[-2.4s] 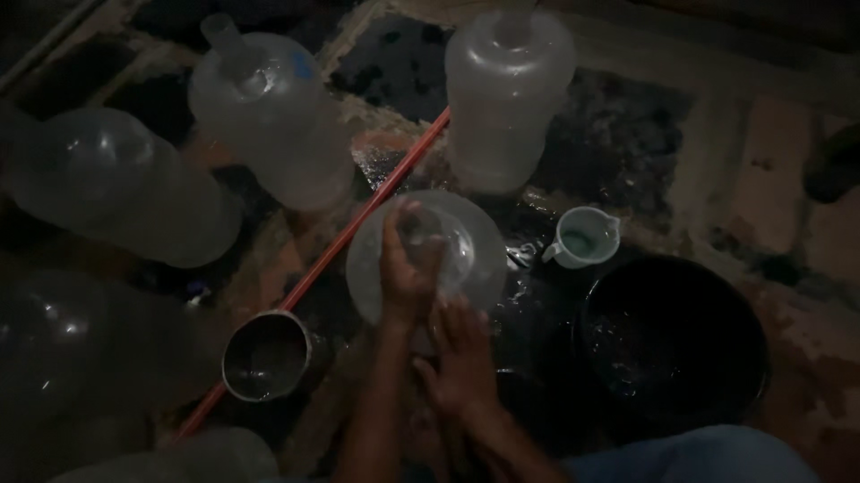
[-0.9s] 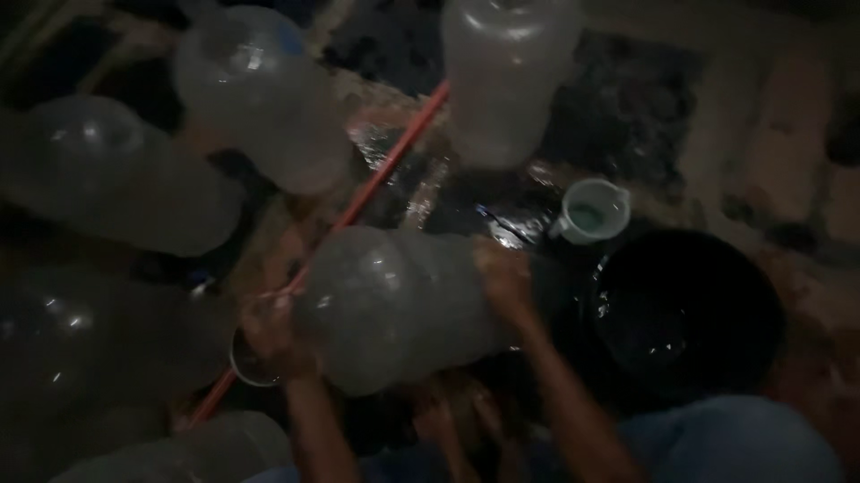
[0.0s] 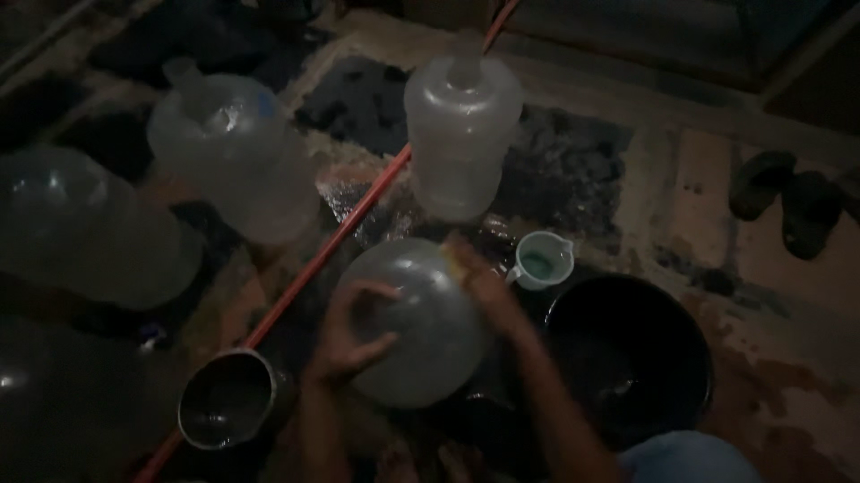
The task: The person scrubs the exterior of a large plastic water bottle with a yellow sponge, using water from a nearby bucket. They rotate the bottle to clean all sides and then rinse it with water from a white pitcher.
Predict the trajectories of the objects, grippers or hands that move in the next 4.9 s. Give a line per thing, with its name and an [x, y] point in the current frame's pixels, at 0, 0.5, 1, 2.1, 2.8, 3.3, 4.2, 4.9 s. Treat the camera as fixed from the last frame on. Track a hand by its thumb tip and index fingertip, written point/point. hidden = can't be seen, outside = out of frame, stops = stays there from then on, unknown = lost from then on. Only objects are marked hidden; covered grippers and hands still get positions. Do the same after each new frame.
large clear plastic water bottle: [417, 322] [389, 366] [401, 377] [440, 320] [395, 333] [402, 338] [391, 325] [451, 303]
yellow sponge: [456, 263] hidden hidden hidden [424, 303] hidden hidden hidden
left hand: [390, 340]/[384, 298] [275, 391]/[254, 371] [265, 378]/[246, 367] [380, 359]/[379, 357] [360, 350]/[314, 293] [349, 357]/[303, 298] [341, 341]/[295, 299] [381, 320]/[363, 291]
right hand: [475, 273]/[466, 240] [387, 325]/[375, 299] [500, 310]/[490, 327] [490, 348]/[478, 335] [424, 312]/[408, 263] [358, 255]/[344, 222] [393, 287]/[400, 223] [554, 277]/[523, 271]

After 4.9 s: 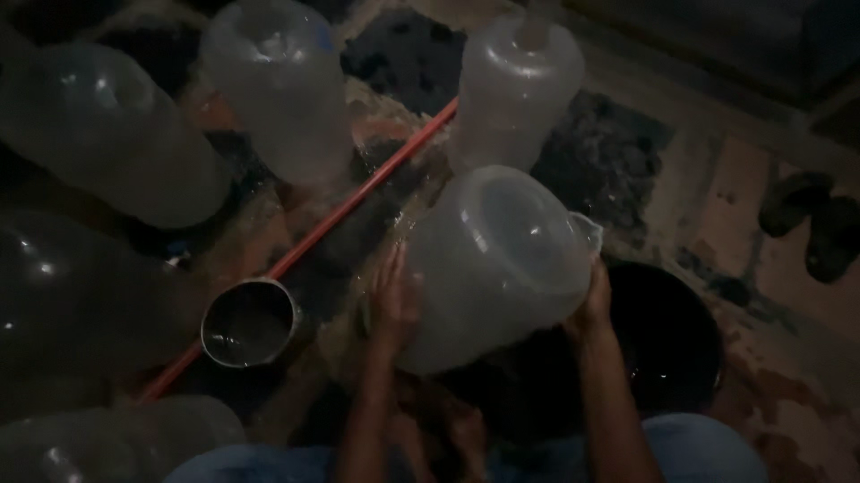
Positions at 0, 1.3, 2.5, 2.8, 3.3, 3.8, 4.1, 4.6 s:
large clear plastic water bottle: [486, 268] [455, 262] [449, 283] [461, 286] [459, 288] [453, 275] [452, 267] [443, 274]
yellow sponge: hidden hidden [418, 278] [490, 253] [507, 276] [510, 280] [379, 251] [397, 246]
left hand: [417, 275]/[401, 244] [441, 317]/[421, 256] [421, 358]/[410, 328] [466, 357]/[432, 335] [512, 295]/[494, 264] [521, 319]/[502, 277] [403, 272]/[373, 247] [421, 270]/[390, 241]
right hand: [592, 257]/[560, 248] [433, 284]/[445, 255] [410, 303]/[408, 280] [464, 277]/[486, 248] [525, 261]/[559, 252] [521, 315]/[553, 305] [508, 322]/[545, 308] [509, 335]/[539, 310]

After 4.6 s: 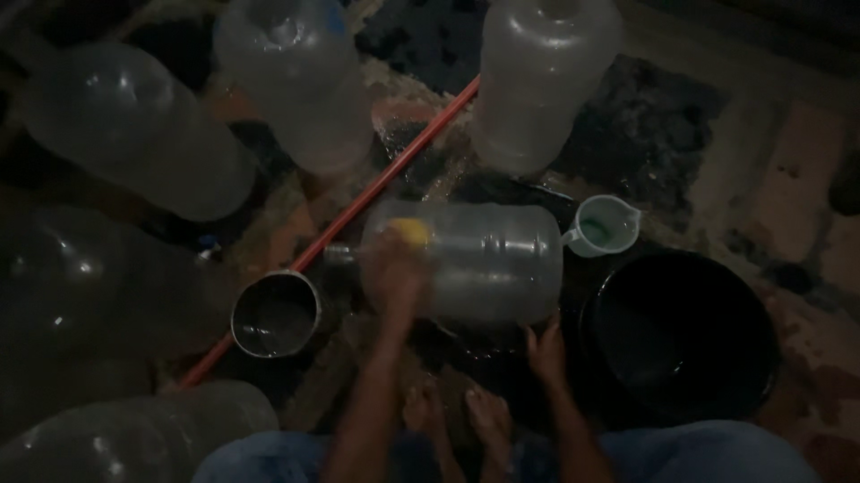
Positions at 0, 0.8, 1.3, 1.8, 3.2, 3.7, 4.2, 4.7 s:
large clear plastic water bottle: [457, 262] [461, 277] [463, 278] [461, 282] [452, 271] stops
yellow sponge: [408, 233] [407, 253] hidden hidden [391, 236] [396, 238] [400, 235] [392, 239]
left hand: [433, 258]/[401, 228] [417, 263]/[404, 237] [453, 283]/[437, 257] [466, 268]/[446, 245] [422, 255]/[384, 226] [425, 258]/[387, 230] [428, 256]/[392, 225] [421, 259]/[389, 229]
right hand: [525, 323]/[557, 298] [526, 258]/[560, 240] [536, 227]/[523, 206] [515, 267]/[531, 247] [527, 304]/[551, 287] [527, 297]/[555, 281] [570, 280]/[575, 274] [624, 299]/[626, 288]

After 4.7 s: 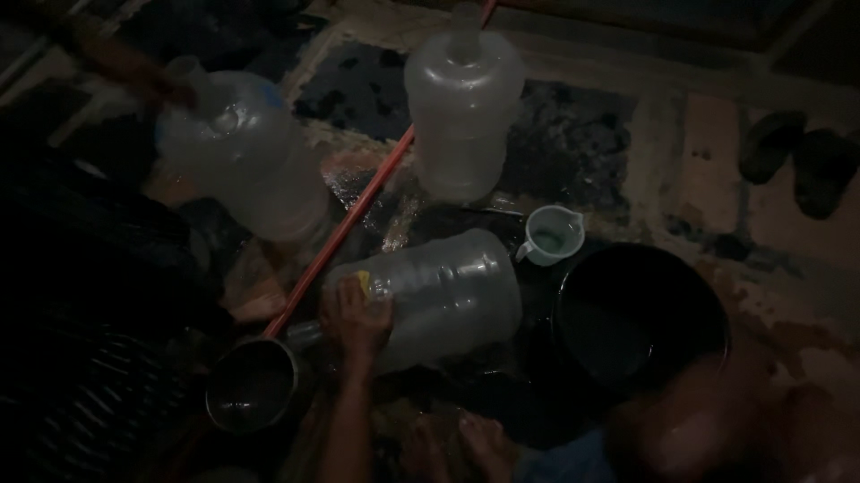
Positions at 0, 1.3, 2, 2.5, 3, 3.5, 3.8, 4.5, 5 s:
large clear plastic water bottle: [421, 301] [426, 307] [425, 318] [431, 306] [427, 312] [427, 315] stops
yellow sponge: [359, 283] [408, 285] [472, 286] [381, 302] [379, 315] [375, 292] [399, 293] stops
left hand: [390, 296]/[355, 273] [431, 304]/[404, 280] [491, 310]/[462, 276] [408, 314]/[369, 295] [407, 326]/[366, 307] [406, 298]/[365, 286] [425, 299]/[386, 282] stops
right hand: [579, 298]/[579, 287] [473, 254]/[518, 231] [503, 329]/[534, 311] [507, 343]/[536, 320] [495, 280]/[524, 269] [496, 284]/[525, 271] [499, 292]/[526, 277] stops

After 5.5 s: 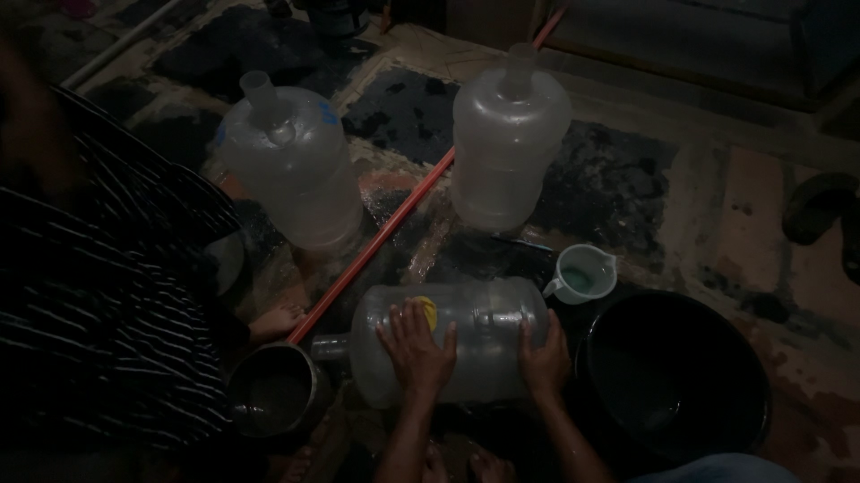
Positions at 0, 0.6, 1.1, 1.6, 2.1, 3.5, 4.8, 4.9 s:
yellow sponge: [423, 313] [422, 314] [420, 319] [420, 318] [419, 316] [423, 321] [399, 311] [399, 312]
left hand: [451, 324]/[413, 302] [450, 326]/[412, 303] [448, 332]/[412, 305] [447, 332]/[410, 305] [446, 330]/[406, 302] [447, 333]/[410, 309] [426, 319]/[388, 300] [426, 319]/[388, 300]
right hand: [523, 322]/[554, 312] [523, 325]/[554, 315] [537, 322]/[561, 307] [574, 355]/[587, 338] outside/[572, 434] [505, 312]/[534, 291] [510, 320]/[537, 300] [512, 320]/[537, 301]

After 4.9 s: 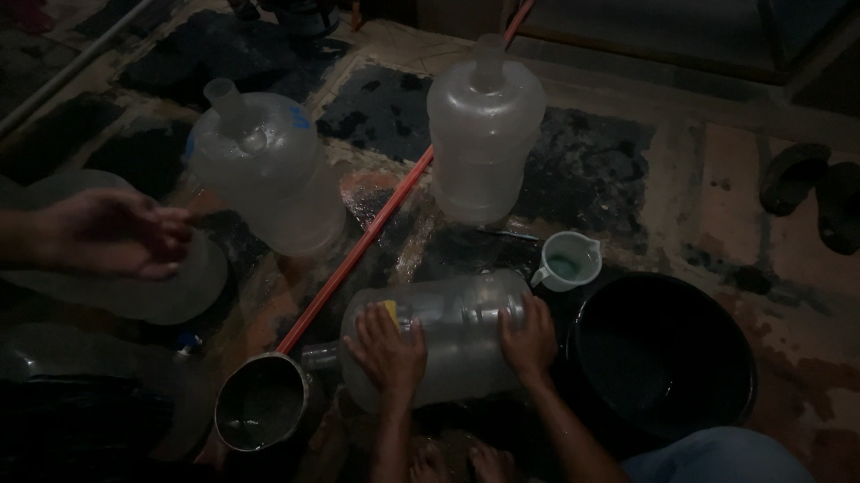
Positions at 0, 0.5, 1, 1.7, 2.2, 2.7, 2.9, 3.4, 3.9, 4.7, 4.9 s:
yellow sponge: [387, 314] [388, 314] [466, 302] [394, 308] [397, 301] [359, 304] [394, 300] [394, 303] [461, 294] [387, 306] [386, 312]
left hand: [415, 320]/[375, 303] [417, 322]/[377, 305] [488, 318]/[458, 289] [421, 313]/[385, 294] [422, 317]/[394, 297] [388, 305]/[351, 293] [422, 308]/[387, 293] [424, 318]/[386, 295] [487, 315]/[459, 287] [412, 316]/[381, 296] [412, 320]/[381, 298]
right hand: [502, 315]/[526, 294] [507, 315]/[528, 296] [523, 328]/[538, 309] [631, 319]/[626, 320] [522, 280]/[499, 289] [487, 289]/[525, 264] [493, 281]/[532, 267] [506, 297]/[539, 286] [513, 315]/[539, 296] [523, 341]/[546, 321] [520, 345]/[545, 323]

